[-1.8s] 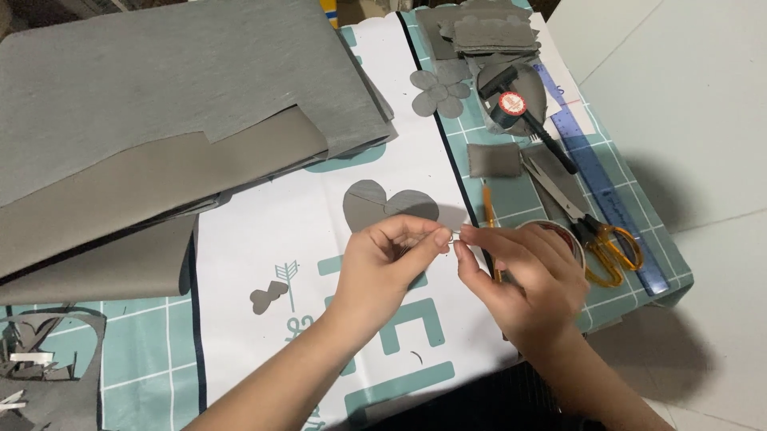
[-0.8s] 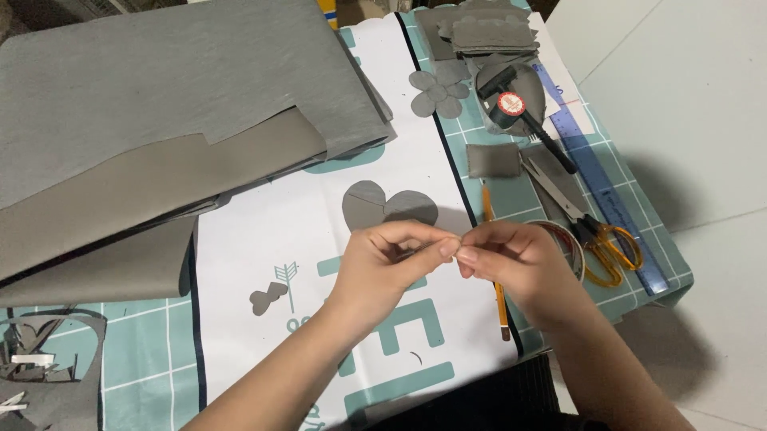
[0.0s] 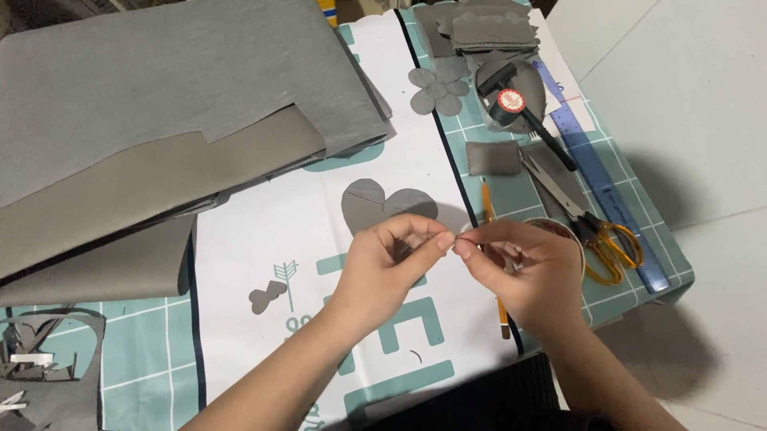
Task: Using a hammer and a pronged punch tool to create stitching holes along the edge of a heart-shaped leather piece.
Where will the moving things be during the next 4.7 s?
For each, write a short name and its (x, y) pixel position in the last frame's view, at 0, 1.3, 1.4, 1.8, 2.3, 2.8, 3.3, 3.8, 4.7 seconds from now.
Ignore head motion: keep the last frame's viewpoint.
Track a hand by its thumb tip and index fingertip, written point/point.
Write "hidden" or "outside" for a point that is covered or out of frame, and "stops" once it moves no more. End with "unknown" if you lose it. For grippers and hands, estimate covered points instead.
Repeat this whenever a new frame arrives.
thin gray leather strip: (454, 238) (451, 236) (453, 236) (454, 237) (457, 239) (459, 241) (464, 249) (468, 260) (464, 253)
left hand: (451, 243)/(451, 240) (448, 237)/(456, 235) (452, 239)/(458, 235) (448, 249)/(450, 244) (453, 250)/(454, 245) (450, 253)/(452, 247) (460, 263)/(461, 254) (466, 273)/(465, 264) (457, 264)/(456, 253)
right hand: (462, 255)/(467, 239) (463, 249)/(468, 239) (463, 249)/(467, 238) (463, 250)/(469, 242) (464, 250)/(467, 242) (466, 251)/(468, 240) (472, 257)/(473, 245) (473, 261)/(477, 250) (477, 255)/(484, 242)

